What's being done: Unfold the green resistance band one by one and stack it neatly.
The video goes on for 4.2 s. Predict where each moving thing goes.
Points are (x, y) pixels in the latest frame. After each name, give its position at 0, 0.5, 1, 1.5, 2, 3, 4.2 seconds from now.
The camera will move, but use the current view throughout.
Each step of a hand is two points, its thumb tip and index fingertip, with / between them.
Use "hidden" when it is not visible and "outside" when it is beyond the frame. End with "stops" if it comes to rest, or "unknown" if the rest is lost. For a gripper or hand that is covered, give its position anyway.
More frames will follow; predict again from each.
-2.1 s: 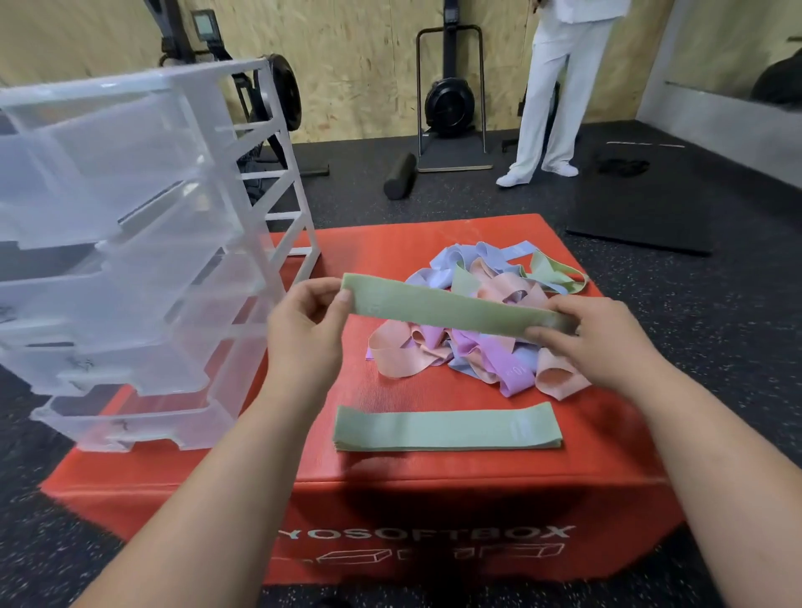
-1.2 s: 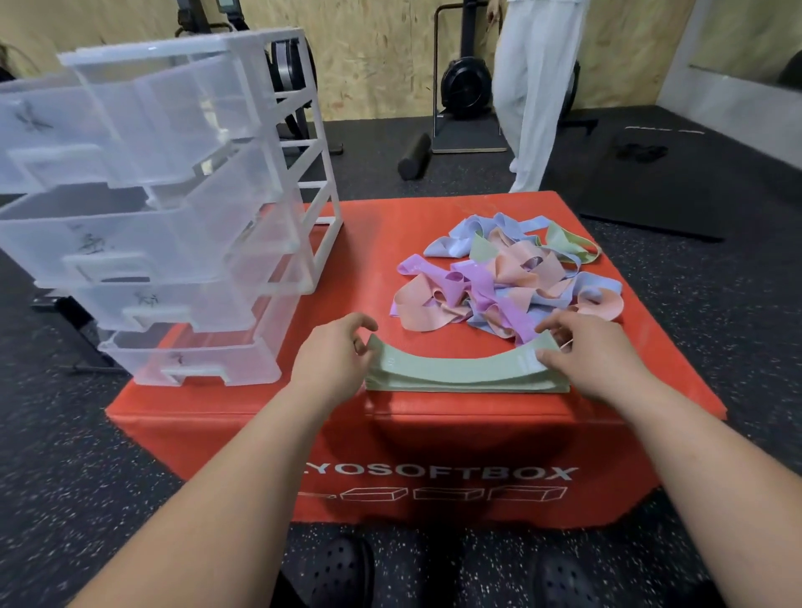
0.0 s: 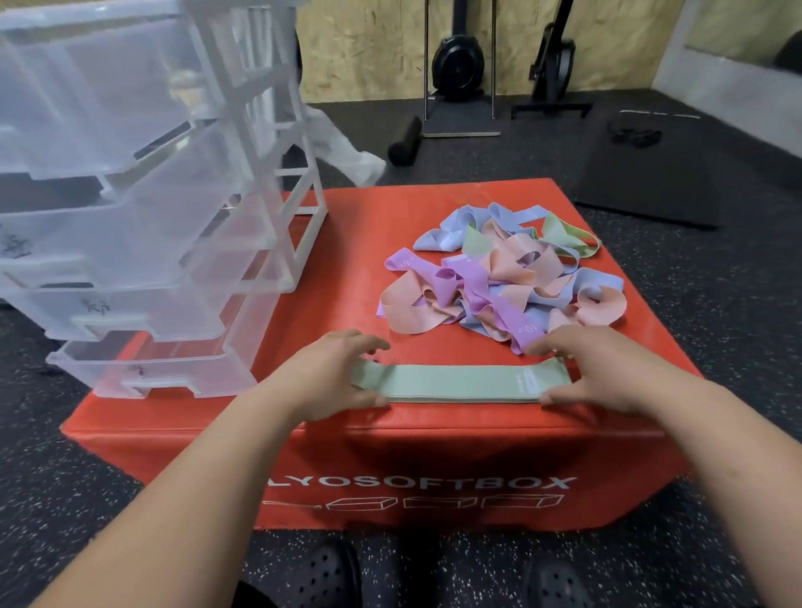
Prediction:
green resistance band: (566, 234) (566, 234) (553, 227) (550, 199) (521, 198) (475, 273) (481, 323)
left hand: (386, 399)/(389, 343) (451, 316)/(445, 281) (470, 288)/(462, 266) (468, 279)/(464, 259) (469, 267)/(459, 235) (479, 301)/(474, 275) (414, 337)/(413, 328)
right hand: (539, 401)/(523, 352) (543, 294)/(542, 279) (537, 234)/(549, 234) (564, 206)/(558, 205) (537, 197)/(552, 162) (476, 266)/(475, 247) (572, 274)/(578, 261)

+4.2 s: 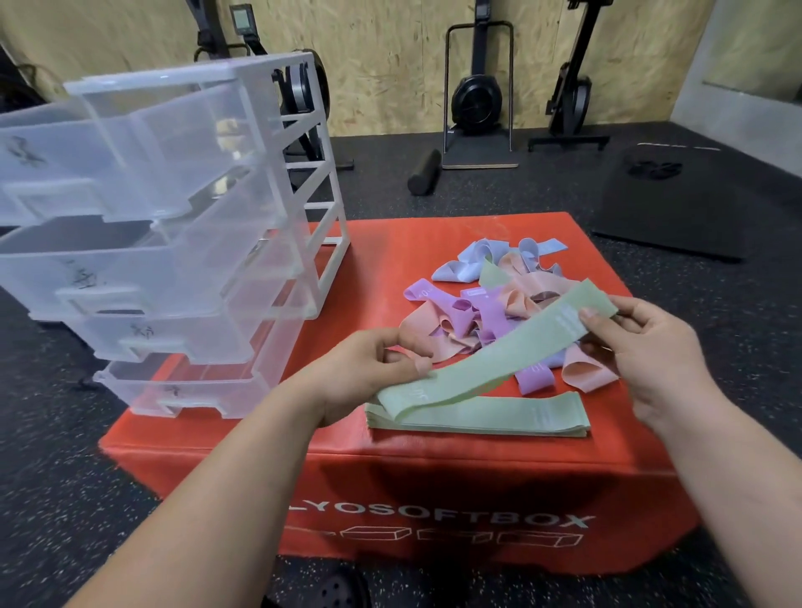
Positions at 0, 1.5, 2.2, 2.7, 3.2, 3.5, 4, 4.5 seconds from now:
green resistance band: (495, 356) (474, 410) stops
green resistance band: (493, 276) (493, 276) (493, 276) (493, 276) (493, 276) (493, 276) (508, 255) (511, 213)
purple resistance band: hidden (509, 343) (509, 343) (509, 343) (500, 310) (538, 296) (525, 290) (532, 251)
left hand: (431, 368)/(430, 359) (385, 391)/(391, 376) (387, 431)/(400, 382) (433, 372)/(426, 327) (468, 330)/(454, 296) (461, 326)/(450, 290) (455, 324)/(446, 287) (453, 318)/(443, 274)
right hand: (584, 311)/(590, 299) (558, 414)/(559, 384) (565, 446)/(544, 397) (548, 365)/(549, 338) (498, 317)/(499, 291) (538, 299)/(537, 278) (531, 297)/(526, 279) (534, 251)/(540, 203)

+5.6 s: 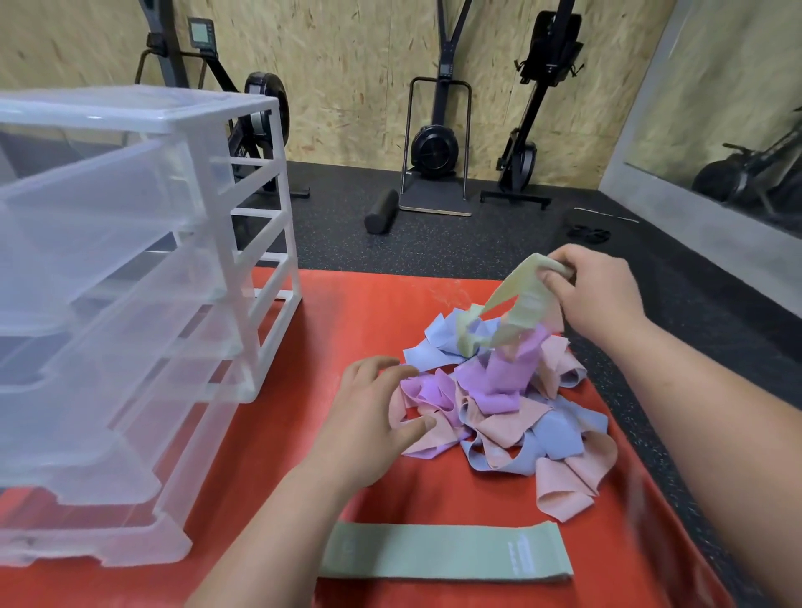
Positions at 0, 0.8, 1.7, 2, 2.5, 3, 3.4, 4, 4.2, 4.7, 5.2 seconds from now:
green resistance band: (516, 301) (502, 439) (494, 452) (497, 471) (447, 418) (456, 479) (458, 537) (446, 574) (446, 576) (447, 571) (453, 572)
purple resistance band: (504, 372) (516, 391) stops
left hand: (430, 419)/(416, 371) (463, 467)/(457, 425) (463, 438)/(463, 407) (468, 418)/(473, 412) (365, 369)/(369, 364) (319, 445)/(333, 438) (317, 504)/(331, 476) (321, 529)/(335, 505) (338, 525)/(345, 497) (339, 574)/(358, 499) (351, 583)/(369, 496)
right hand: (545, 273)/(544, 274) (529, 487)/(523, 470) (488, 428)/(479, 414) (481, 429)/(492, 406) (476, 458)/(497, 462) (540, 486)/(535, 463) (559, 511)/(551, 483) (544, 552)/(533, 522) (536, 549)/(530, 510) (534, 587)/(516, 523) (538, 593)/(521, 514)

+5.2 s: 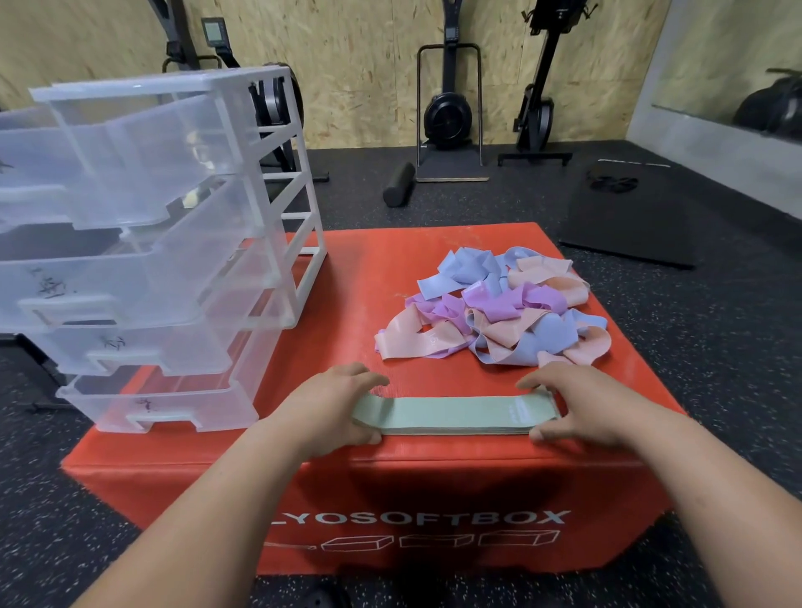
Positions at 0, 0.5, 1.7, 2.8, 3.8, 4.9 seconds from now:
stack of green resistance bands: (456, 415) (462, 415) (433, 408) (363, 406) (366, 409) (377, 410)
left hand: (380, 433)/(390, 376) (454, 434)/(460, 406) (497, 384)/(465, 379) (322, 393)/(314, 380) (353, 414)/(352, 379) (348, 434)/(351, 394)
right hand: (531, 436)/(518, 385) (534, 416)/(556, 419) (481, 421)/(478, 353) (382, 426)/(375, 386) (370, 421)/(365, 384) (376, 398)/(400, 414)

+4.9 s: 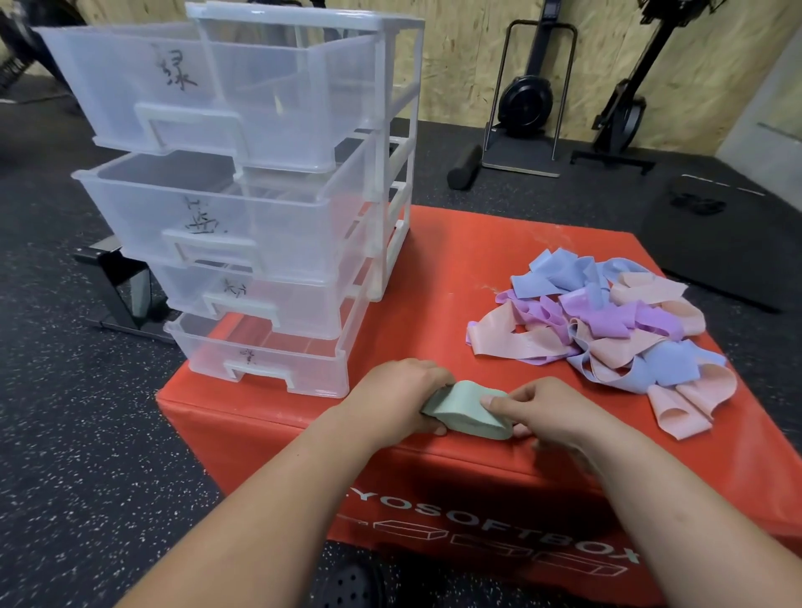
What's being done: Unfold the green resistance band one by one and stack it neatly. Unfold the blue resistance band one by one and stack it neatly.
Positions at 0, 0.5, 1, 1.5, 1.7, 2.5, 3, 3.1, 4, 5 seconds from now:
stack of green resistance bands: (471, 409) (472, 408) (444, 377) (448, 295) (437, 276) (420, 288) (418, 286) (417, 288) (417, 284) (427, 293)
blue resistance band: (662, 365) (662, 365) (662, 365) (662, 365) (662, 365) hidden hidden hidden hidden (647, 374)
left hand: (443, 428)/(450, 387) (460, 423)/(447, 388) (459, 384)/(438, 347) (460, 307)/(434, 289) (440, 281)/(426, 288) (437, 305)/(401, 281) (414, 330)/(403, 289) (419, 325)/(401, 288) (429, 302)/(395, 279) (585, 407)/(572, 351)
right hand: (481, 398)/(498, 419) (478, 398)/(497, 411) (464, 379)/(472, 330) (454, 277)/(452, 239) (439, 266)/(433, 234) (419, 278)/(418, 263) (420, 276)/(416, 262) (420, 276)/(416, 263) (430, 267)/(432, 256) (664, 394)/(653, 364)

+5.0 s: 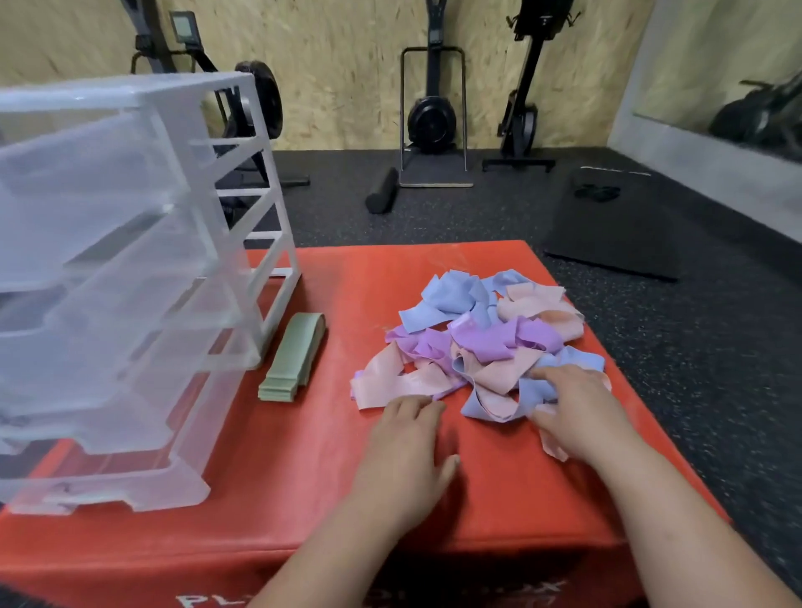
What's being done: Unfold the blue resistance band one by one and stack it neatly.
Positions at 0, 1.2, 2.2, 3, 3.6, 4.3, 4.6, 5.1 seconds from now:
blue resistance band: (526, 395) (515, 417) (459, 368) (456, 370) (452, 370) (438, 367) (441, 373) (460, 422)
left hand: (460, 452)/(444, 391) (484, 433)/(487, 408) (443, 335)/(428, 332) (439, 392)/(426, 337) (404, 338)/(409, 336) (414, 340)/(415, 335) (427, 365)/(428, 354) (413, 481)/(392, 476)
right hand: (542, 414)/(531, 382) (528, 391)/(521, 373) (473, 367)/(463, 356) (460, 332)/(489, 361) (472, 347)/(464, 334) (430, 340)/(422, 339) (440, 333)/(440, 332) (536, 340)/(524, 335)

